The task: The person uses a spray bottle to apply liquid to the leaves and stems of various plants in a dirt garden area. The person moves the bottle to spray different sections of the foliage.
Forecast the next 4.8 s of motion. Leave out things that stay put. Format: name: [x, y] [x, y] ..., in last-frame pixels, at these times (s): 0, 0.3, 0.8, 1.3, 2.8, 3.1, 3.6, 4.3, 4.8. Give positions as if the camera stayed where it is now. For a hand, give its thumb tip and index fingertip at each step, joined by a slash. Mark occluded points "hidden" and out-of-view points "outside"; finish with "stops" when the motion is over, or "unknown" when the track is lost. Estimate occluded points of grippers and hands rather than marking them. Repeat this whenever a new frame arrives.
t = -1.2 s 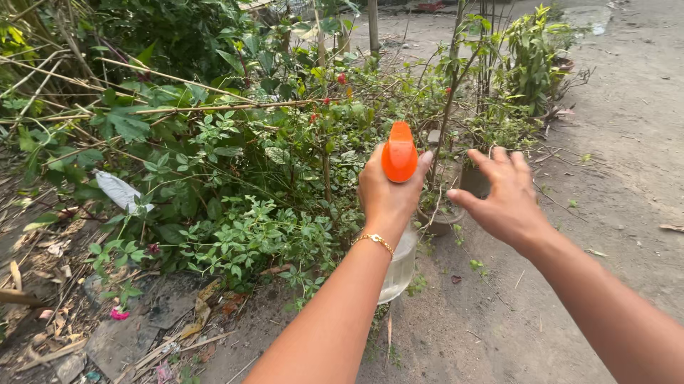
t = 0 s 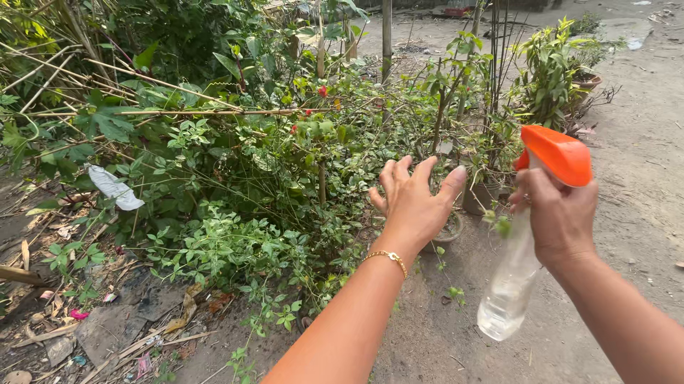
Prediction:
clear spray bottle with orange head: [528, 233] [536, 241] [548, 245] [544, 235] [483, 204] [466, 201] [429, 206] [420, 218] [496, 230]
left hand: [463, 174]/[432, 160] [455, 184]/[428, 165] [454, 185]/[426, 162] [451, 187]/[425, 161] [395, 170]/[361, 137] [385, 168]/[349, 134] [344, 175]/[308, 141] [344, 184]/[310, 148] [392, 188]/[358, 148]
right hand: [523, 173]/[524, 152] [515, 175]/[524, 165] [521, 174]/[534, 167] [518, 164]/[529, 160] [453, 133]/[462, 124] [433, 137]/[444, 113] [390, 143]/[398, 135] [388, 154]/[394, 136] [475, 151]/[487, 149]

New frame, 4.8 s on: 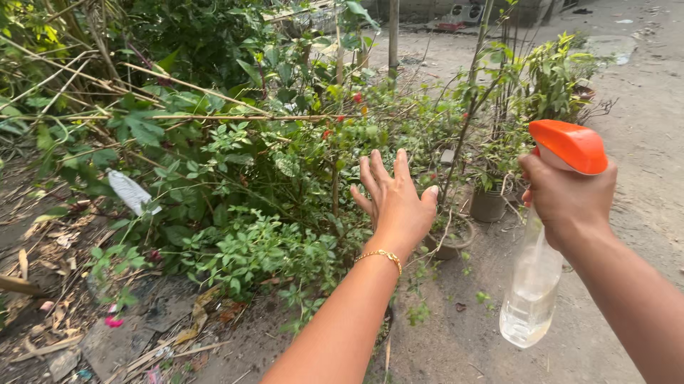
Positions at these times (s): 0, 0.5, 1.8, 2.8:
clear spray bottle with orange head: [546, 234] [576, 232] [547, 209] [531, 208]
left hand: [435, 193]/[399, 153] [468, 194]/[433, 156] [616, 148]/[550, 139] [559, 136]/[527, 125]
right hand: [524, 156]/[534, 154] [553, 160]/[568, 145] [521, 170]/[562, 117] [499, 167]/[510, 154]

